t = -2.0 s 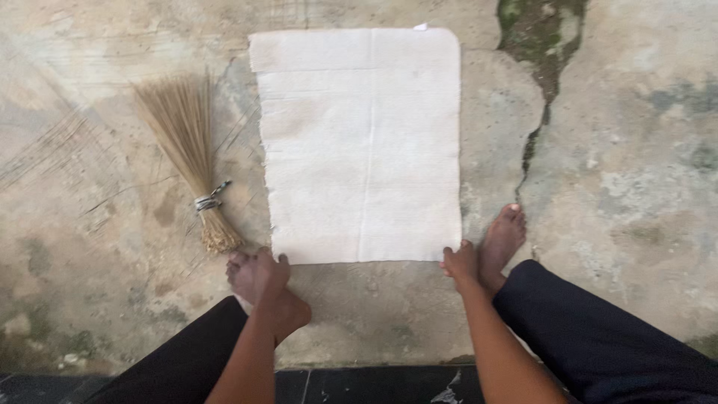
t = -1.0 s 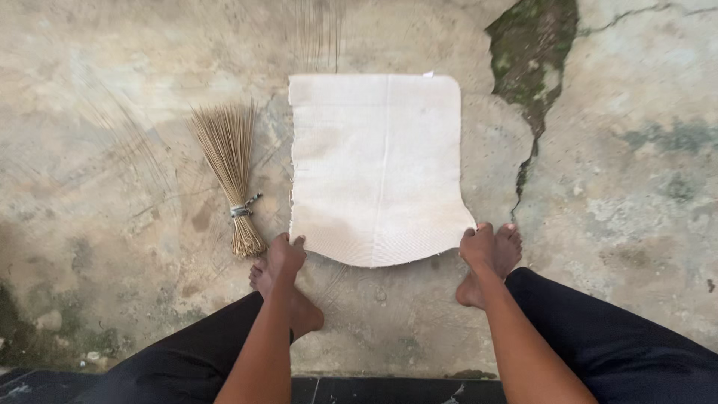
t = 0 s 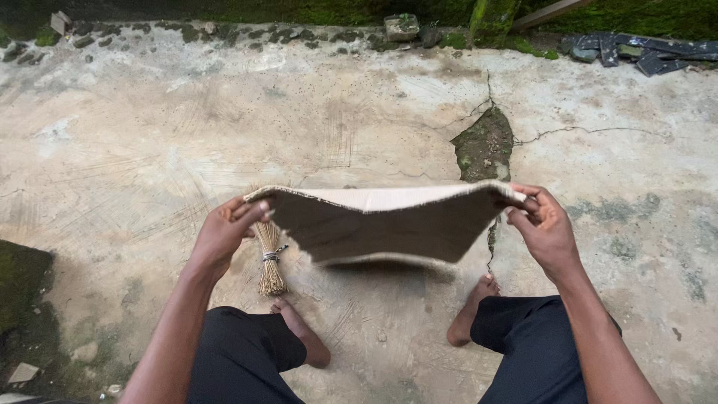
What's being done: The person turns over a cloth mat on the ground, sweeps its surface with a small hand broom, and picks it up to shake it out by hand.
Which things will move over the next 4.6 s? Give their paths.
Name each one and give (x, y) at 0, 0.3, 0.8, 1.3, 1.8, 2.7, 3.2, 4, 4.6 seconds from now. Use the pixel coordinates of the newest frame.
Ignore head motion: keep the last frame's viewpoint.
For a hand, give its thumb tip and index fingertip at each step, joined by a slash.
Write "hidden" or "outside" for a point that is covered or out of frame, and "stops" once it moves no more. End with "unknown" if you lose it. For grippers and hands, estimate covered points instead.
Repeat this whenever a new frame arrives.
cream cloth mat: (379, 228) (379, 273) (381, 277) (380, 245) (375, 245) (375, 245) (370, 248) (383, 182) (386, 238)
left hand: (260, 203)/(263, 195) (252, 238)/(255, 236) (290, 220)/(285, 220) (304, 200)/(303, 206) (308, 202)/(294, 190) (313, 327)/(302, 329) (315, 328)/(308, 335) (306, 146)/(307, 151) (298, 204)/(296, 215)
right hand: (511, 213)/(510, 194) (517, 227)/(515, 235) (488, 224)/(490, 230) (473, 196)/(474, 202) (457, 202)/(461, 196) (436, 325)/(443, 324) (429, 327)/(439, 333) (474, 141)/(464, 139) (492, 191)/(481, 186)

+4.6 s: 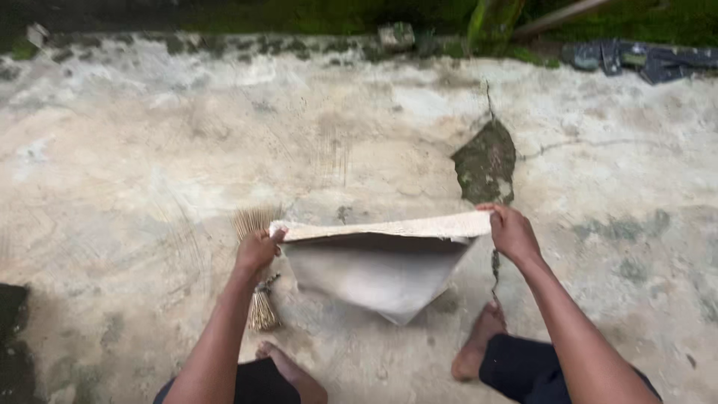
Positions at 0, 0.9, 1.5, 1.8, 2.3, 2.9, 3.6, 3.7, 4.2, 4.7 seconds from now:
cream cloth mat: (379, 267) (376, 209) (369, 214) (369, 260) (373, 277) (359, 269) stops
small straw hand broom: (261, 274) (261, 274) (261, 274) (261, 274) (261, 274) (261, 274) (261, 274) (261, 274) (261, 274) (271, 247)
left hand: (283, 230)/(281, 241) (269, 161)/(270, 174) (276, 238)/(276, 240) (302, 297)/(301, 301) (306, 346)/(296, 348) (311, 294)/(292, 286) (255, 245)/(248, 240) (249, 238)/(243, 235) (240, 228)/(234, 228) (251, 219)/(246, 221)
right hand: (493, 212)/(481, 206) (503, 140)/(488, 135) (479, 220)/(470, 212) (454, 296)/(448, 292) (453, 348)/(448, 342) (426, 330)/(429, 323) (339, 301)/(338, 299) (321, 298)/(322, 294) (267, 327)/(273, 320) (295, 312)/(301, 306)

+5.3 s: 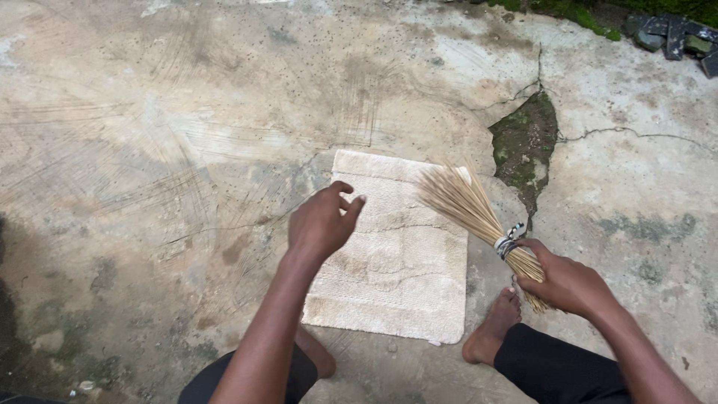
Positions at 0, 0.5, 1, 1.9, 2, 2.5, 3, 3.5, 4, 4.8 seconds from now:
small straw hand broom: (485, 226) (494, 207) (459, 251) (437, 246) (444, 244) (501, 200) (468, 237) (476, 203) (497, 212) (487, 219)
left hand: (363, 199)/(350, 192) (376, 205)/(360, 199) (381, 207)/(367, 201) (381, 199)/(365, 193) stops
right hand: (517, 285)/(523, 246) (514, 261)/(519, 226) (495, 285)/(479, 262) (471, 278)/(457, 250) (477, 277)/(466, 255) (516, 238)/(515, 218) (498, 262)/(488, 250) (497, 238)/(496, 222) (514, 235)/(513, 230) (509, 243)/(504, 237)

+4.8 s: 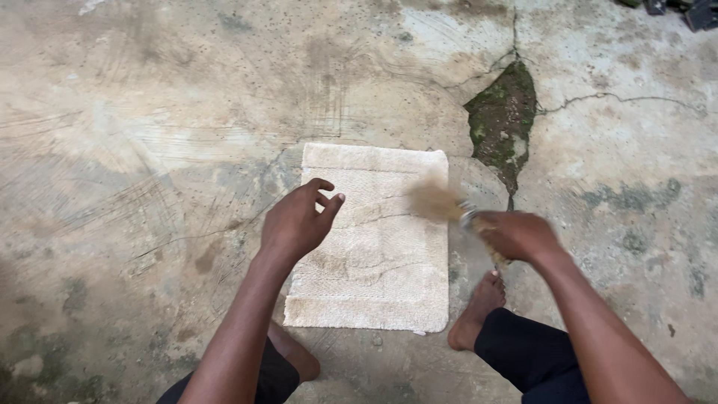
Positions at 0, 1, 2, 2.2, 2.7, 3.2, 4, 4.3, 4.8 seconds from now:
small straw hand broom: (450, 209) (482, 188) (394, 217) (401, 231) (403, 200) (483, 172) (458, 161) (422, 176) (397, 202)
left hand: (339, 200)/(326, 193) (342, 198)/(331, 190) (339, 197)/(326, 189) (337, 196)/(325, 189) (336, 194)/(324, 186) (340, 189)/(329, 182) (330, 186)/(318, 179) stops
right hand: (477, 230)/(474, 224) (497, 223)/(494, 207) (428, 244)/(424, 229) (436, 248)/(427, 235) (435, 231)/(430, 218) (504, 207)/(502, 188) (481, 191)/(481, 170) (450, 203)/(448, 189) (409, 244)/(405, 215)

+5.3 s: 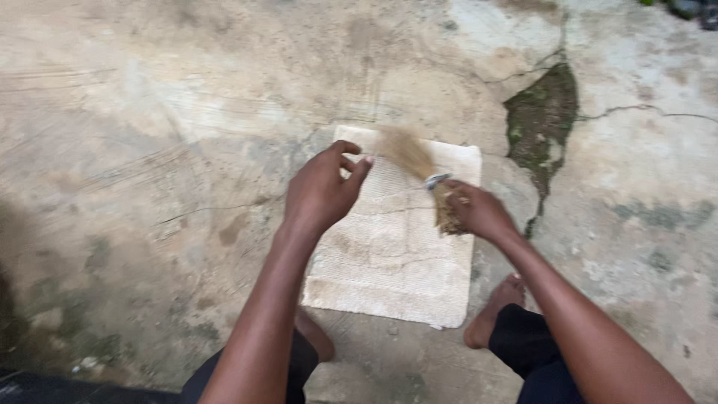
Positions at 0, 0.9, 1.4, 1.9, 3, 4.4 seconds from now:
small straw hand broom: (423, 171) (409, 176) (373, 211) (436, 179) (343, 212) (330, 224)
left hand: (367, 161)/(352, 152) (365, 159)/(351, 152) (365, 160)/(351, 153) (366, 160)/(351, 152) (357, 155)/(344, 150) (350, 149)/(337, 143)
right hand: (443, 198)/(445, 182) (434, 200)/(429, 188) (407, 230)/(401, 218) (446, 202)/(446, 192) (368, 230)/(356, 214) (367, 235)/(357, 223)

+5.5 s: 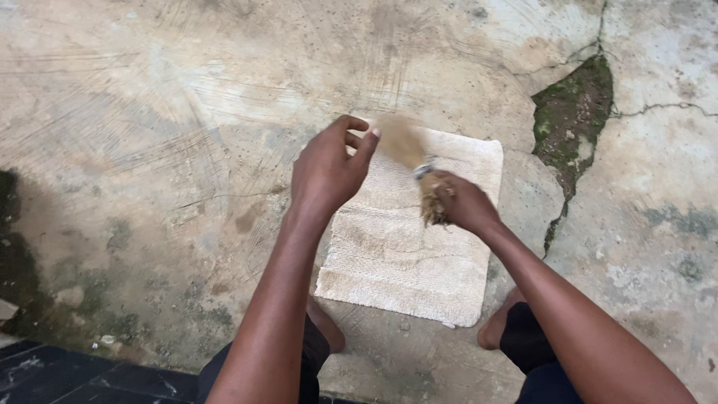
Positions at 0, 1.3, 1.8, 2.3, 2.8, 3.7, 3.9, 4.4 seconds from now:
small straw hand broom: (415, 162) (380, 258) (391, 256) (426, 194) (371, 272) (395, 199) (400, 220) (396, 234)
left hand: (374, 136)/(359, 131) (386, 149)/(372, 143) (382, 144)/(367, 140) (379, 146)/(366, 140) (382, 143)/(368, 138) (369, 137)/(363, 135) (361, 130)/(353, 129) (373, 134)/(358, 123)
right hand: (439, 187)/(437, 175) (425, 283)/(417, 268) (420, 292)/(407, 276) (445, 237)/(445, 216) (419, 287)/(405, 273) (445, 220)/(427, 208) (425, 254)/(421, 248) (437, 261)/(427, 246)

